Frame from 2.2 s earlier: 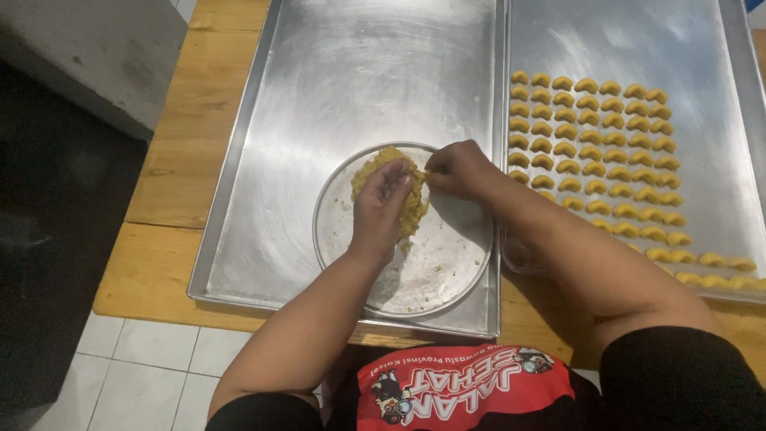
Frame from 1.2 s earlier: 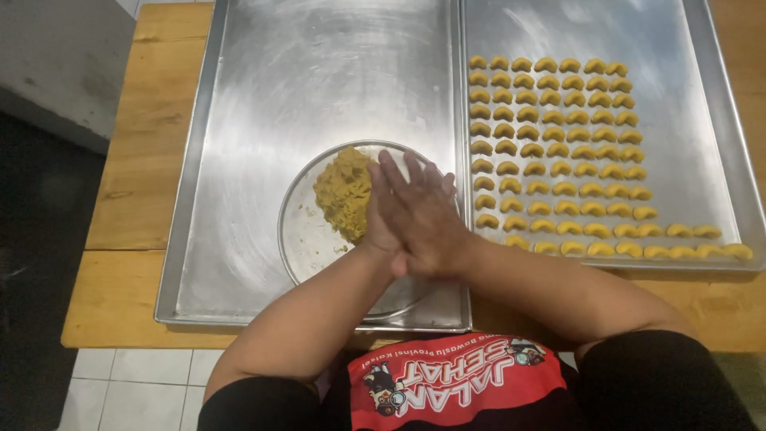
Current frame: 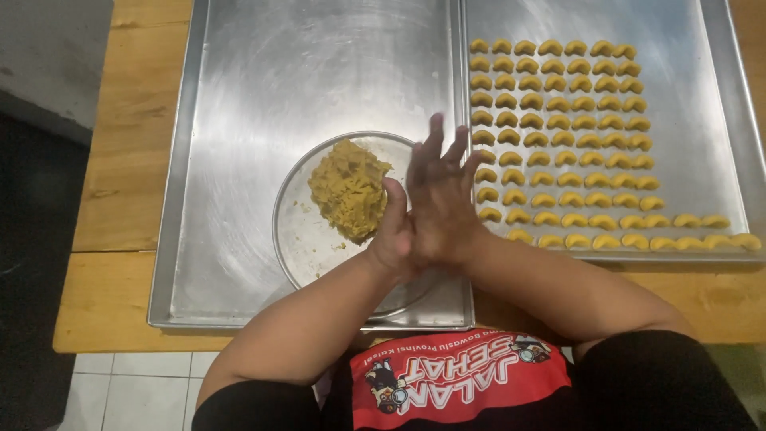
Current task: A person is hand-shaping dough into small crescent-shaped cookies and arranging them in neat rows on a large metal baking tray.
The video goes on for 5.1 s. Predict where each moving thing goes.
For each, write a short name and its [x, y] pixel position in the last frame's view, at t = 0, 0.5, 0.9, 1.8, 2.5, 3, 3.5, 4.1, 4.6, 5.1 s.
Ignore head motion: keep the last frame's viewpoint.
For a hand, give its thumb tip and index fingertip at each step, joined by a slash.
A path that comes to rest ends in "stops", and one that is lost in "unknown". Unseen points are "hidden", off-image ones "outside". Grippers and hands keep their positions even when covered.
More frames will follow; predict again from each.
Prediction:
small yellow dough piece: hidden hidden hidden hidden [423, 239] [431, 227] hidden hidden hidden [429, 218]
left hand: [376, 163]/[452, 157] [364, 143]/[451, 134] [353, 160]/[420, 140] [368, 163]/[452, 143] [352, 210]/[439, 139] [354, 181]/[447, 142] [359, 195]/[435, 144] [364, 194]/[427, 147] [366, 196]/[440, 149] [359, 179]/[455, 170]
right hand: [391, 249]/[412, 148] [388, 236]/[394, 149] [384, 270]/[380, 178] [387, 232]/[402, 152] [405, 262]/[422, 161] [421, 248]/[432, 148] [430, 233]/[460, 115] [412, 242]/[454, 136] [418, 235]/[458, 129] [422, 187]/[486, 98]

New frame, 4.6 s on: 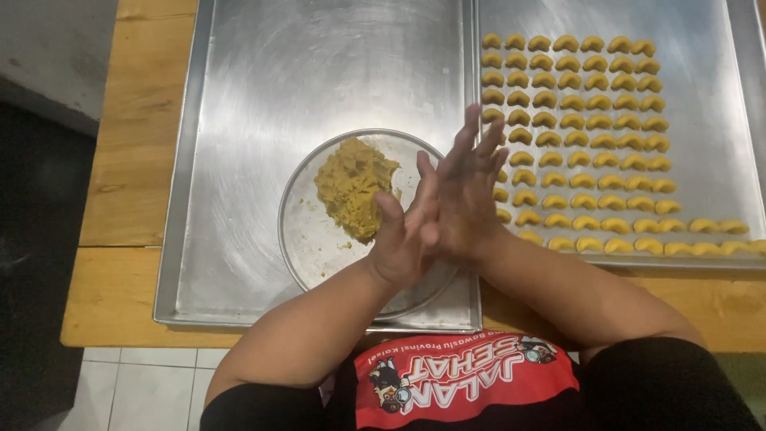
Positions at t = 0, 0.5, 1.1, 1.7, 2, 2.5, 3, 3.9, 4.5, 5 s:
small yellow dough piece: hidden [431, 219] [447, 239] [581, 250] [652, 245] [759, 214] [729, 215] hidden hidden hidden
left hand: [367, 198]/[444, 149] [360, 178]/[458, 170] [372, 192]/[469, 166] [559, 208]/[565, 178] [628, 191]/[621, 166] [702, 196]/[694, 190] [689, 191]/[672, 191] [679, 186]/[666, 184] [665, 184]/[655, 181] [666, 187]/[656, 183]
right hand: [420, 237]/[462, 129] [424, 188]/[492, 97] [446, 257]/[450, 235] [587, 259]/[595, 245] [659, 254]/[666, 240] outside [744, 225]/[750, 212] [693, 227]/[690, 213] [724, 228]/[730, 210] [703, 227]/[705, 212]

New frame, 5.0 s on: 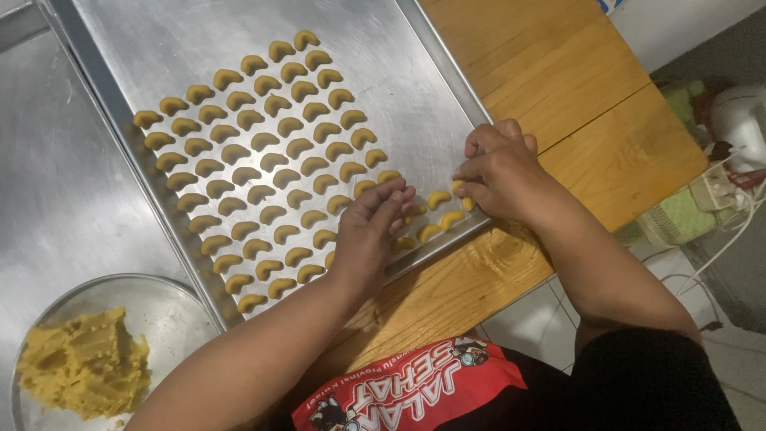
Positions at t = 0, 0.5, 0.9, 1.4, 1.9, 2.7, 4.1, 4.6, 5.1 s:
small yellow dough piece: hidden [484, 167] [478, 171] [486, 168] [506, 175] stops
small yellow dough piece: hidden hidden hidden hidden hidden hidden [143, 388] [80, 420] [88, 429]
left hand: [399, 194]/[403, 181] [401, 195]/[405, 185] [402, 195]/[405, 184] [384, 195]/[391, 183] [291, 240]/[302, 213] [42, 373]/[60, 327] [93, 342]/[150, 298] outside/[55, 328] outside/[53, 329]
right hand: [464, 192]/[461, 177] [498, 178]/[490, 157] [488, 170]/[482, 162] [499, 181]/[497, 165] [402, 231]/[399, 219] [162, 358]/[103, 300] [145, 392]/[125, 394] [188, 296]/[174, 285] [191, 305]/[178, 297]

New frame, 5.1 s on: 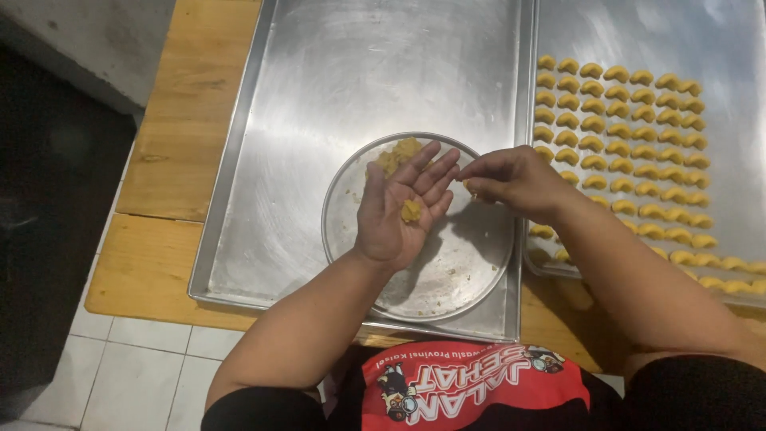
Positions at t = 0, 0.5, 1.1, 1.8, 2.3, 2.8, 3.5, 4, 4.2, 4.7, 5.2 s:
small yellow dough piece: [410, 212] [442, 218] hidden hidden hidden [459, 222] [464, 221] [468, 220] [469, 220] hidden hidden
left hand: [361, 161]/[434, 140] [388, 158]/[472, 154] [414, 161]/[471, 160] [393, 162]/[479, 141] [399, 164]/[492, 153] [395, 157]/[490, 171] [442, 170]/[495, 140] [437, 164]/[494, 151] [399, 153]/[489, 142] [406, 169]/[489, 171] [407, 147]/[507, 143]
right hand: [474, 188]/[464, 179] [464, 221]/[452, 205] [463, 167]/[460, 107] [441, 251]/[471, 154] [458, 209]/[496, 124] [530, 195]/[494, 117] [431, 251]/[470, 148] [426, 277]/[450, 164] [436, 208]/[490, 137] [452, 225]/[500, 129] [441, 249]/[466, 149]

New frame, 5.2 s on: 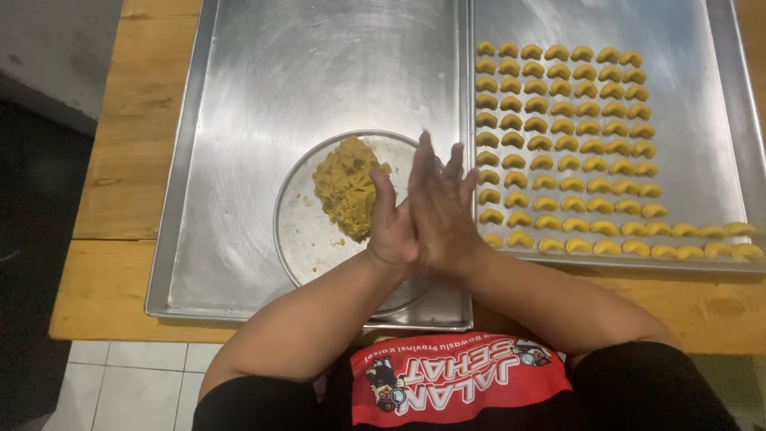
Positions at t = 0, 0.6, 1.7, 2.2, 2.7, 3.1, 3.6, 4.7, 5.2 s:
small yellow dough piece: hidden hidden hidden [427, 221] [481, 260] [573, 270] outside [734, 192] [740, 191]
left hand: [356, 159]/[459, 145] [367, 187]/[426, 145] [363, 176]/[461, 155] [342, 182]/[436, 160] [436, 195]/[470, 163] [498, 210]/[504, 182] [662, 213]/[629, 175] [665, 220]/[634, 173] [664, 219]/[637, 174]
right hand: [404, 257]/[422, 153] [408, 295]/[430, 178] [412, 199]/[475, 117] [429, 240]/[431, 215] [468, 245]/[470, 231] [523, 257]/[529, 241] [709, 248]/[718, 235] [693, 213]/[706, 208] [682, 213]/[710, 218]

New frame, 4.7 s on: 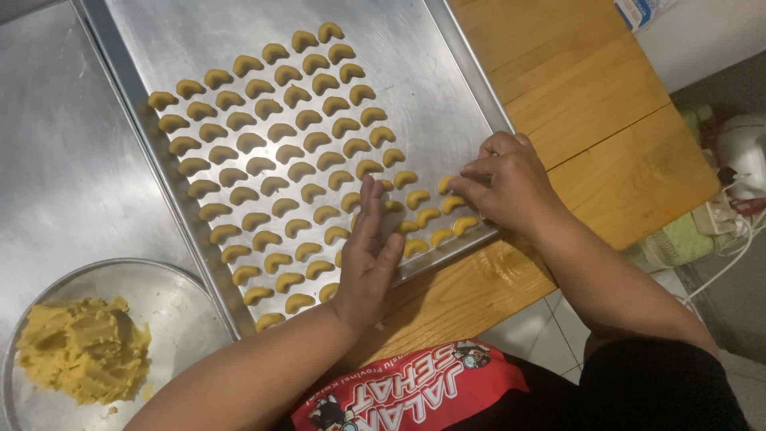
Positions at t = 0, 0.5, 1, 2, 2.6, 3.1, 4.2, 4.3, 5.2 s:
small yellow dough piece: [446, 183] [450, 182] [441, 257] stops
small yellow dough piece: hidden hidden hidden hidden [163, 286] [161, 347] hidden hidden hidden
left hand: [400, 237]/[375, 180] [401, 235]/[377, 181] [384, 231]/[356, 181] [40, 361]/[3, 320] [39, 362]/[21, 315] [81, 312]/[168, 255] outside [50, 331]/[157, 282] [96, 313]/[201, 265]
right hand: [455, 182]/[464, 172] [446, 186]/[469, 180] [421, 193]/[423, 176] [163, 289]/[92, 308] [169, 296]/[161, 283] [170, 358]/[151, 345] [186, 383]/[147, 263] [199, 402]/[150, 286] outside/[141, 345]

